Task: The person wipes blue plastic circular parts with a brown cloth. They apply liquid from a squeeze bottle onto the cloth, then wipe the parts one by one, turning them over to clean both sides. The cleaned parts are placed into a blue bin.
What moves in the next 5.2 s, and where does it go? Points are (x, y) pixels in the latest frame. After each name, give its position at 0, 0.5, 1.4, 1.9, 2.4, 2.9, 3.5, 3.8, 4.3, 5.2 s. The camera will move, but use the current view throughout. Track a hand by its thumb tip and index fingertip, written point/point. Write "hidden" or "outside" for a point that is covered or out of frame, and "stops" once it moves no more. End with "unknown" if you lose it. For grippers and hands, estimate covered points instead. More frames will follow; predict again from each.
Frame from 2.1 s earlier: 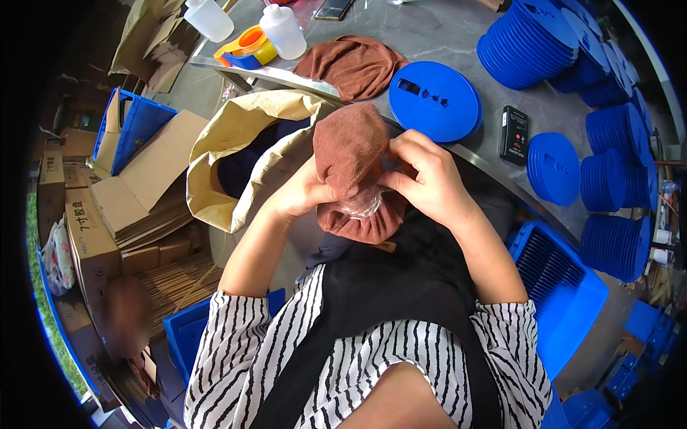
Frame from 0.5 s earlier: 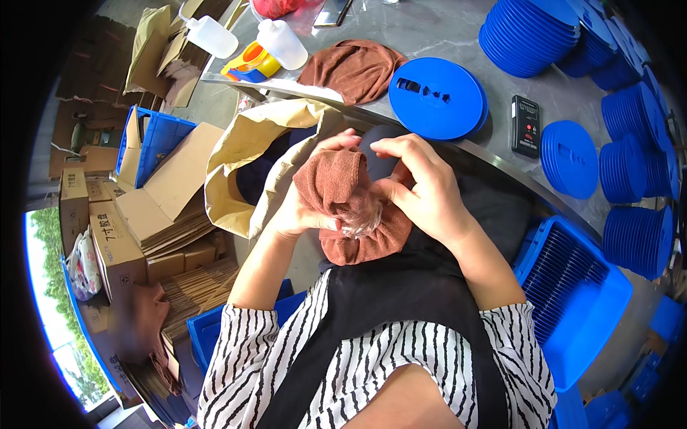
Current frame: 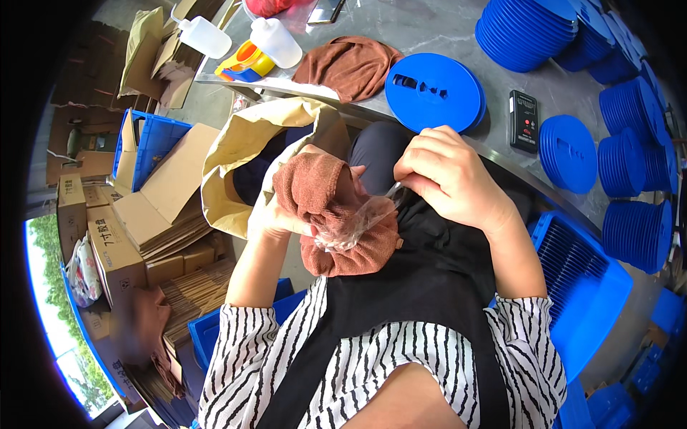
brown cloth bundle bound with clear tape: (341, 214) (367, 213) (377, 160) (355, 162) (352, 171) (359, 183) (363, 199) (391, 219) (430, 183) (571, 216)
left hand: (313, 232)/(344, 180) (362, 241)/(375, 180) (355, 179)/(350, 143) (370, 174)/(340, 128) (362, 183)/(335, 133) (370, 193)/(335, 113) (357, 217)/(348, 115) (384, 256)/(407, 159) (436, 215)/(436, 122) (510, 191)/(521, 170)
right hand: (405, 180)/(408, 174) (383, 171)/(388, 164) (402, 149)/(410, 151) (385, 177)/(395, 170) (389, 177)/(395, 173) (385, 178)/(390, 177) (372, 194)/(378, 160) (401, 212)/(383, 176) (419, 233)/(445, 151) (580, 228)/(575, 202)

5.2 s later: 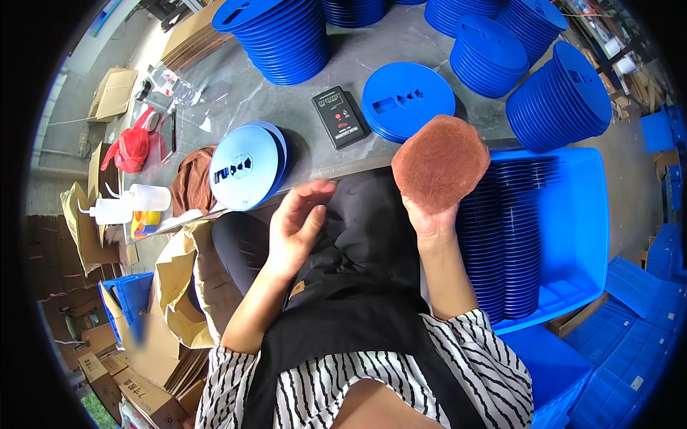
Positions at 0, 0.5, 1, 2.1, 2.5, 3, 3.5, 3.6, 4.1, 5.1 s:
brown cloth bundle bound with clear tape: (440, 163) (438, 194) (495, 108) (462, 142) (453, 129) (441, 203) (419, 200) (406, 194) (395, 177) (423, 182)
stack of blue plastic discs: (408, 102) (408, 102) (410, 102) (410, 102) (414, 98) (367, 200) (344, 224) (345, 226) (347, 231) (340, 219)
left hand: (323, 209)/(323, 181) (392, 226)/(381, 152) (385, 118)/(371, 111) (382, 69)/(374, 67) (377, 76)/(380, 70) (327, 222)/(321, 187) (322, 256)/(301, 222) (326, 256)/(303, 224) (326, 259)/(310, 226) (312, 246)/(301, 218)
right hand: (462, 166)/(436, 146) (472, 184)/(438, 160) (522, 119)/(502, 98) (498, 152)/(472, 125) (493, 146)/(468, 114) (471, 198)/(453, 172) (401, 208)/(430, 176) (377, 210)/(400, 185) (359, 203)/(381, 178) (400, 189)/(416, 170)

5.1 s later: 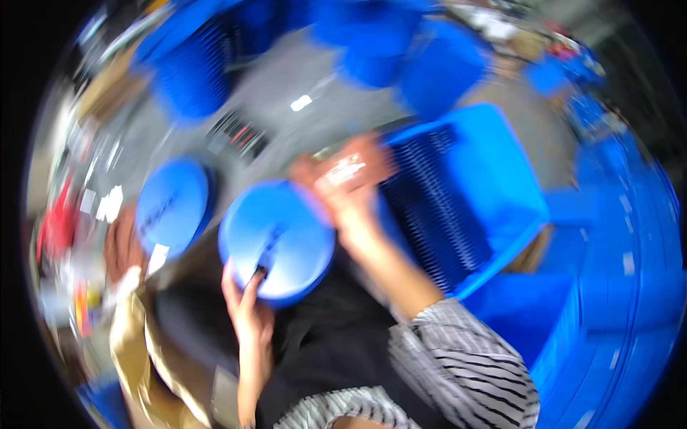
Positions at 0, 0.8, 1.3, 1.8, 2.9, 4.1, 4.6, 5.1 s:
brown cloth bundle bound with clear tape: (343, 171) (302, 260) (303, 210) (254, 293) (224, 309) (256, 223) (338, 200) (291, 279)
stack of blue plastic discs: (277, 240) (266, 237) (265, 257) (271, 247) (296, 235) (285, 269) (275, 254) (273, 242)
blue ribbed plastic discs: hidden hidden hidden hidden (231, 260) (233, 326) (223, 332) (240, 311)
left hand: (259, 278)/(238, 256) (242, 275)/(225, 253) (248, 289)/(232, 265) (264, 311)/(236, 275) (249, 261)/(238, 236) (251, 293)/(243, 263) (251, 287)/(244, 256) (256, 274)/(246, 256)
right hand: (326, 183)/(334, 164) (303, 263)/(315, 241) (283, 231)/(301, 207) (259, 298)/(250, 260) (225, 318)/(210, 294) (257, 250)/(262, 213) (324, 209)/(326, 192) (288, 293)/(276, 262)

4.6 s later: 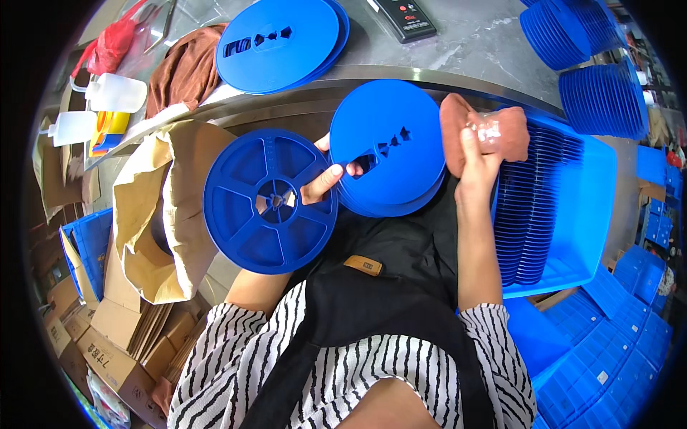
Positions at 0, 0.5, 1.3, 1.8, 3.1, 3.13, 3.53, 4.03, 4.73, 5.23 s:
brown cloth bundle bound with clear tape: (483, 134) (398, 183) (448, 121) (425, 100) (266, 274) (250, 254) (430, 157) (442, 118) (454, 126) (361, 216)
stack of blue plastic discs: (388, 145) (397, 131) (361, 147) (360, 147) (374, 154) (373, 158) (351, 159) (356, 164) (356, 154) (369, 149)
blue ribbed plastic discs: (273, 201) (306, 185) (271, 204) (269, 216) (288, 184) (288, 184) (267, 219) (265, 219) (259, 217) (274, 204)
left hand: (339, 166)/(347, 127) (356, 155)/(350, 128) (321, 170)/(315, 156) (320, 175)/(321, 171) (323, 170)/(314, 151) (321, 171)/(312, 152) (312, 175)/(305, 157) (317, 183)/(311, 163) (323, 166)/(320, 144) (321, 175)/(317, 150)
right hand: (466, 133)/(472, 117) (384, 196)/(392, 156) (413, 130)/(435, 116) (382, 120)/(411, 95) (272, 244)/(258, 208) (258, 238)/(239, 193) (397, 171)/(419, 144) (408, 128)/(428, 124) (438, 124)/(445, 111) (331, 242)/(342, 197)

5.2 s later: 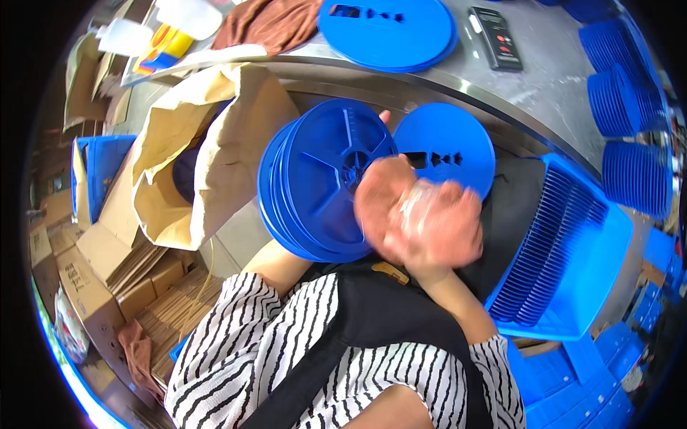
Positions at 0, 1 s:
brown cloth bundle bound with clear tape: (419, 217) (444, 191)
stack of blue plastic discs: (444, 156) (421, 151)
blue ribbed plastic discs: (333, 178) (312, 196)
left hand: (393, 165)/(390, 140) (379, 176)/(379, 151)
right hand: (380, 234)/(408, 193) (441, 184)/(455, 172)

